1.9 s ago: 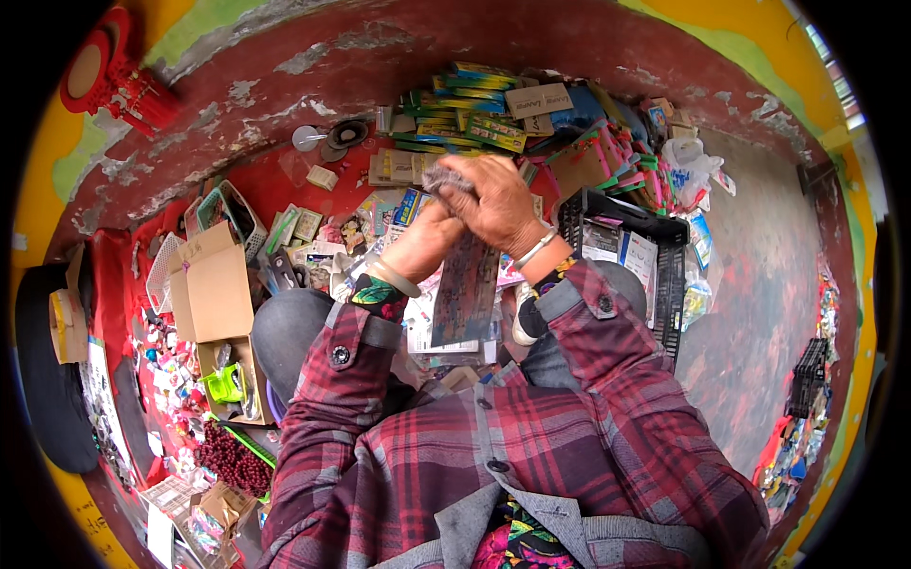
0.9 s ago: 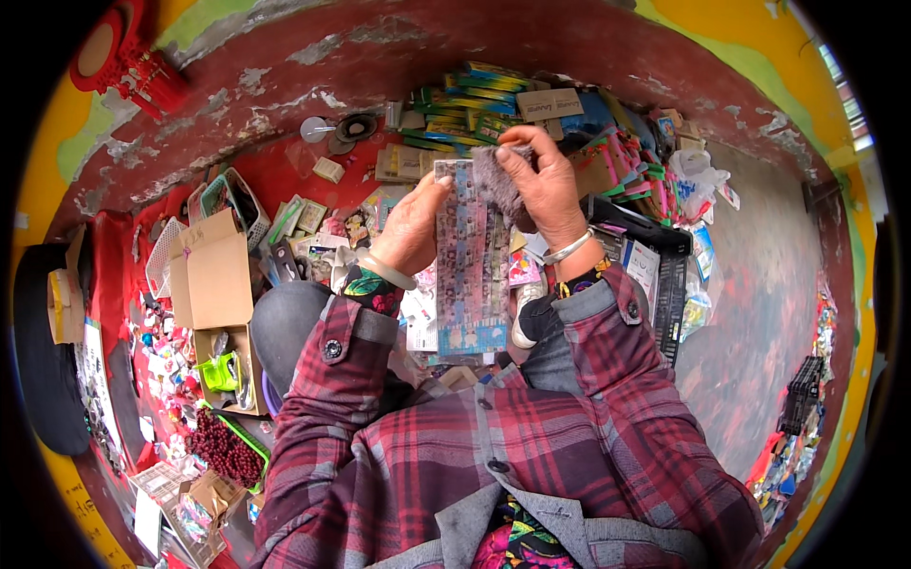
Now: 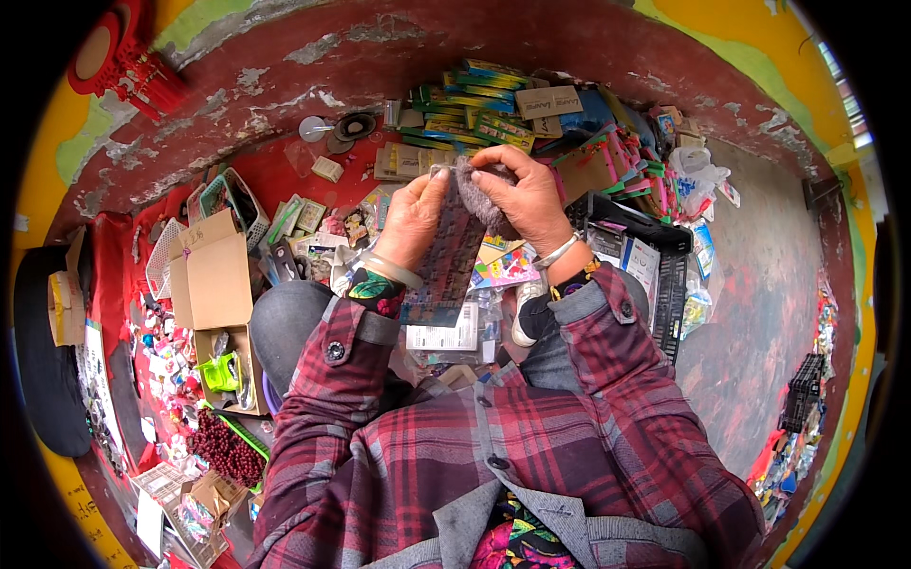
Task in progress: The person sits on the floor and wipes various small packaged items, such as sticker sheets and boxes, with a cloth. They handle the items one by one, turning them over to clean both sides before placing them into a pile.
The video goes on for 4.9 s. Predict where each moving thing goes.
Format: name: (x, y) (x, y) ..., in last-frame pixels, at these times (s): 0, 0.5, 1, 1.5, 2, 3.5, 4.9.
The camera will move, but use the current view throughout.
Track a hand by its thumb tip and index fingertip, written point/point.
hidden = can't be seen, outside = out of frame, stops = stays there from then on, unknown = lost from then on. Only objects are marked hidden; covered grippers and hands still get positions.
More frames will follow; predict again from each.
pastel sticker sheet with blue back: (447, 253) (445, 279) (445, 285) (452, 271) (461, 281) (443, 285) (461, 259)
gray-purple wiping cloth: (480, 195) (465, 194) (476, 196) (507, 194) (459, 195) (480, 188) (474, 161)
left hand: (445, 179)/(458, 185) (462, 200)/(469, 184) (466, 214)/(472, 201) (468, 214)/(476, 197) (457, 199)/(468, 175) (464, 200)/(472, 178) (464, 207)/(479, 180)
right hand: (475, 181)/(474, 164) (465, 187)/(462, 166) (474, 176)/(476, 166) (502, 151)/(503, 147) (459, 192)/(458, 163) (484, 177)/(484, 165) (481, 155)/(484, 154)

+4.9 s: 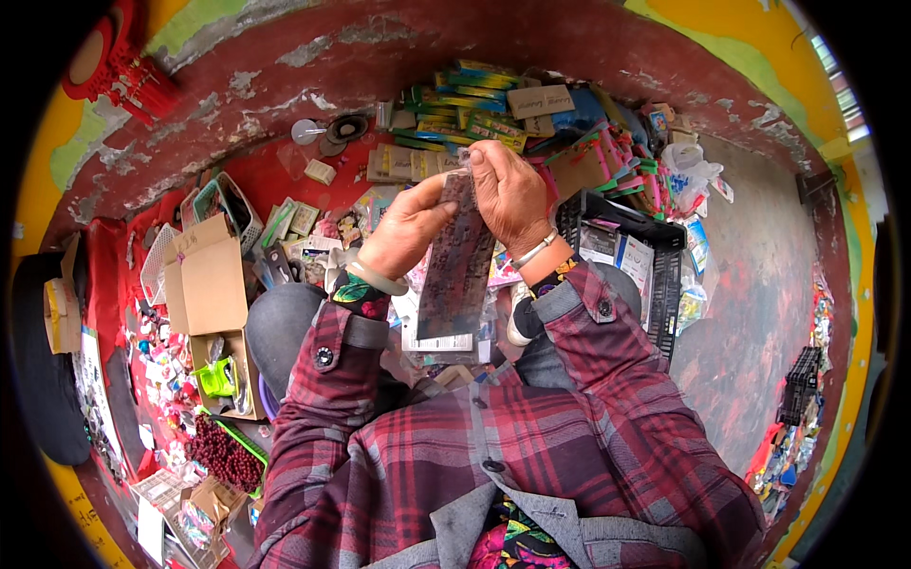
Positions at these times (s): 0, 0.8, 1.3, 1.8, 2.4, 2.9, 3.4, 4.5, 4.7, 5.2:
pastel sticker sheet with blue back: (455, 259) (422, 217) (390, 179) (367, 164) (395, 149) (400, 147) (342, 163) (429, 171) (440, 172) (440, 181)
gray-purple wiping cloth: (467, 161) (504, 242) (517, 220) (502, 237) (501, 239) (497, 229) (490, 206) (510, 224) stops
left hand: (458, 207)/(472, 180) (361, 156)/(378, 143) (291, 150)/(318, 131) (259, 163)/(273, 139) (329, 142)/(361, 124) (350, 150)/(382, 128) (333, 171)/(340, 153) (412, 173)/(421, 157) (425, 181)/(432, 160) (421, 181)/(430, 162)
right hand: (475, 155)/(477, 154) (454, 209)/(458, 214) (484, 171)/(467, 180) (472, 192)/(450, 186) (476, 199)/(455, 190) (466, 185)/(451, 181) (461, 178)/(466, 157) (472, 190)/(457, 167) stops

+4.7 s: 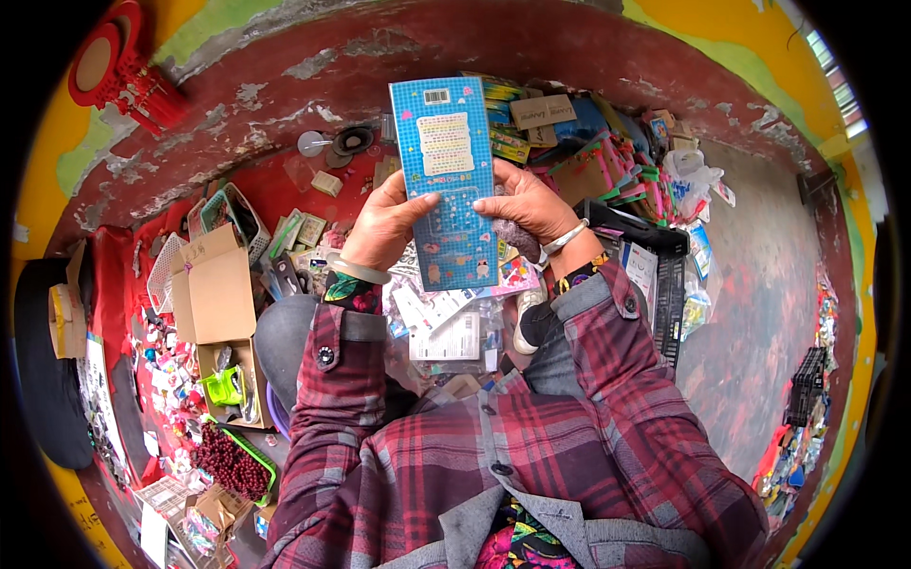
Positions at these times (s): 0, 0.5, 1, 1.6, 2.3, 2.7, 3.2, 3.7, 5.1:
pastel sticker sheet with blue back: (447, 184) (447, 192) (378, 184) (379, 175) (698, 351) (648, 318) (625, 297) (630, 282) (643, 273)
gray-purple wiping cloth: (517, 238) (516, 241) (528, 226) hidden hidden (636, 366) (604, 347) (604, 327) (554, 211)
left hand: (432, 193)/(439, 172) (429, 192)/(437, 175) (350, 176)/(351, 156) (364, 171)/(353, 147) (484, 259)/(485, 237) (460, 278)/(462, 260) (440, 284)/(442, 269) (448, 281)/(449, 270) (419, 246)/(423, 250)
right hand: (476, 204)/(461, 171) (478, 204)/(460, 178) (498, 178)/(474, 178) (480, 242)/(482, 221) (701, 389)/(709, 377) (655, 333)/(657, 326) (617, 317)/(616, 323) (621, 325)/(626, 327) (555, 159)/(542, 160)

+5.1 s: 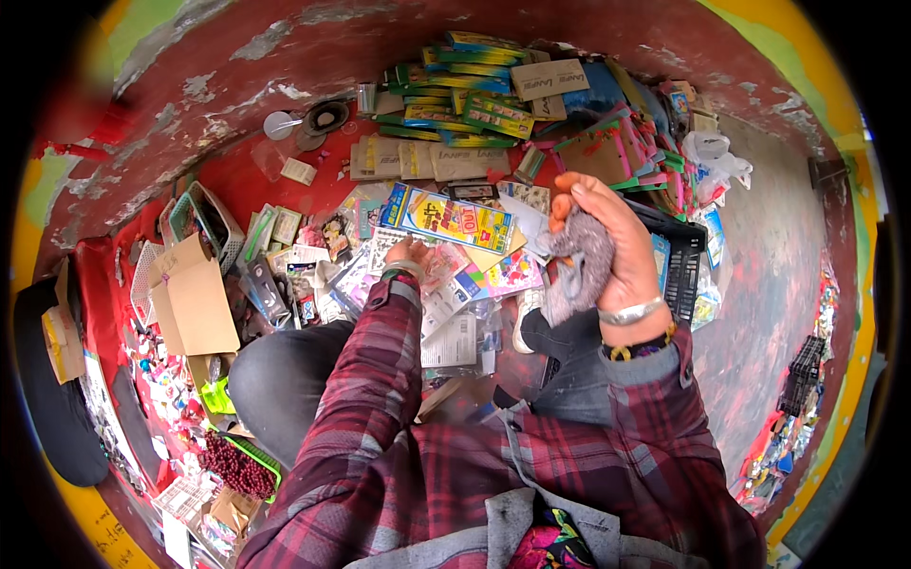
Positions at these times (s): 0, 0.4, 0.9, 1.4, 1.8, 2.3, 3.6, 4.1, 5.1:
gray-purple wiping cloth: (576, 262) (590, 260) (583, 261) (561, 287) (521, 304) (520, 295) (608, 208) (610, 201) (454, 237)
yellow and blue name-tag packet with white back: (448, 219) (448, 219) (438, 203) (418, 235) (389, 192) (390, 170) (299, 228) (330, 243) (461, 301)
left hand: (408, 237)/(413, 238) (415, 223)/(417, 225) (399, 206)/(394, 205) (324, 166)/(326, 154) (370, 231)/(382, 198) (412, 242)/(413, 211) (287, 233)/(308, 196) (286, 218)/(333, 169) (385, 233)/(459, 211)
right hand: (584, 187)/(564, 182) (596, 189)/(573, 188) (580, 195)/(562, 189) (507, 260)/(492, 233) (466, 276)/(455, 269) (463, 265)/(453, 255) (657, 156)/(610, 138) (660, 166)/(594, 130) (441, 248)/(443, 186)

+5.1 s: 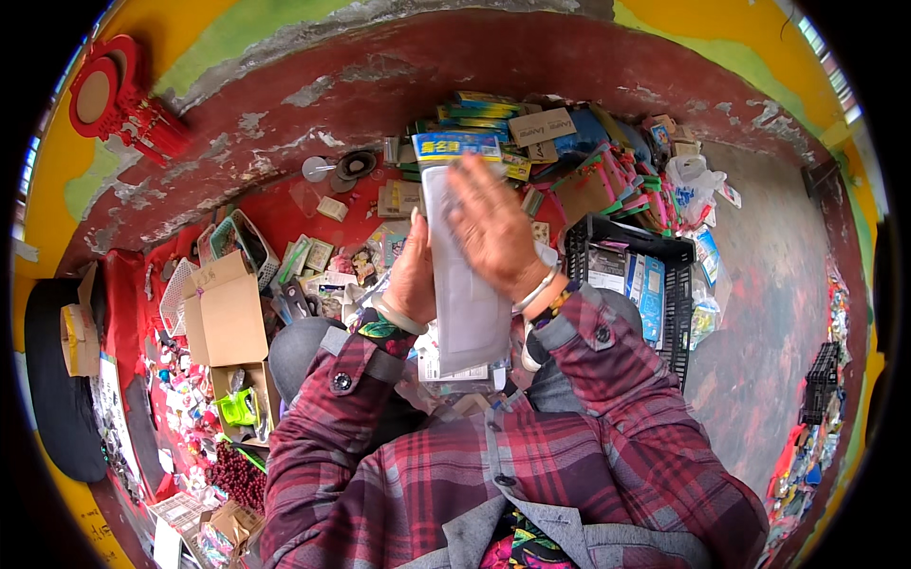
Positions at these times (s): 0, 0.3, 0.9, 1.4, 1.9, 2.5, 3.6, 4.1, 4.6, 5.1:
gray-purple wiping cloth: (458, 211) (440, 211) (401, 254) (447, 213) (507, 214) (469, 210) (412, 228) (480, 212) (466, 243) (472, 247)
yellow and blue name-tag packet with white back: (464, 256) (469, 269) (412, 198) (476, 278) (453, 249) (448, 276) (405, 213) (431, 215) (386, 204) (354, 195)
left hand: (413, 216)/(463, 207) (424, 223)/(470, 221) (358, 194)/(406, 184) (464, 258)/(482, 242) (441, 257)/(453, 216) (449, 268)/(469, 229) (367, 190)/(406, 174) (420, 203)/(435, 191) (370, 181)/(376, 168) (321, 175)/(325, 162)
right hand: (450, 219)/(450, 178) (444, 218)/(439, 177) (409, 290)/(391, 248) (452, 205)/(449, 170) (501, 167)/(500, 172) (460, 201)/(465, 183) (415, 249)/(408, 209) (474, 170)/(464, 168) (446, 218)/(442, 212) (454, 236)/(445, 223)

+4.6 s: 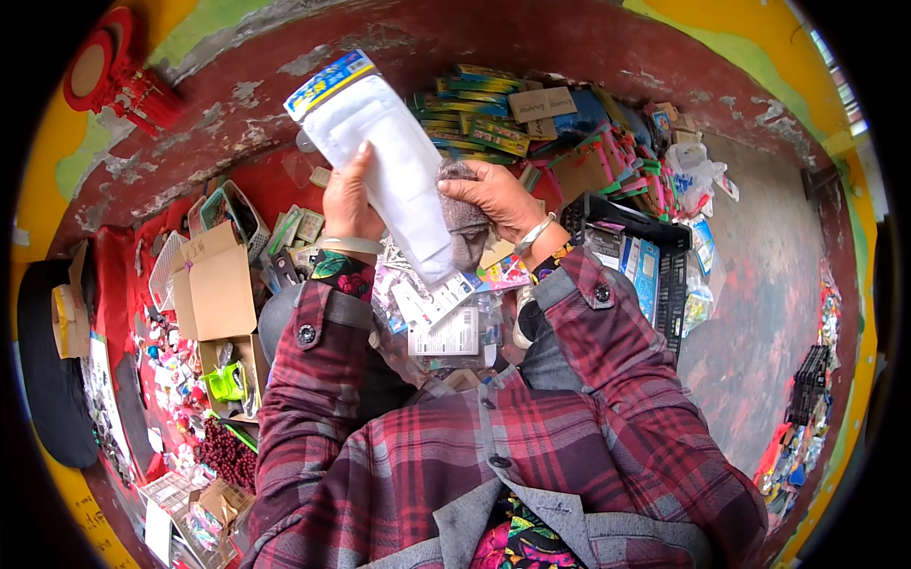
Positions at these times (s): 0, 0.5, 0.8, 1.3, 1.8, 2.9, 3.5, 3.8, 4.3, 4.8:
gray-purple wiping cloth: (463, 211) (469, 214) (472, 175) (500, 183) (458, 184) (439, 159) (414, 183) (419, 163) (420, 178) (420, 173)
yellow and blue name-tag packet with white back: (382, 168) (349, 159) (382, 118) (336, 149) (382, 156) (465, 183) (452, 198) (463, 208) (455, 210) (457, 215)
left hand: (366, 144)/(373, 132) (316, 137)/(320, 125) (330, 140)/(344, 140) (330, 150)/(344, 137) (370, 153)/(400, 138) (401, 174)/(464, 173) (363, 158)/(438, 147) (419, 195)/(459, 176) (436, 229)/(445, 151) (395, 196)/(450, 165)
right hand: (443, 184)/(439, 178) (451, 202)/(442, 189) (467, 190)/(461, 165) (511, 151)/(491, 140) (464, 167)/(452, 138) (446, 186)/(435, 143) (428, 214)/(410, 175) (433, 199)/(420, 157) (437, 203)/(420, 165) (423, 201)/(412, 156)

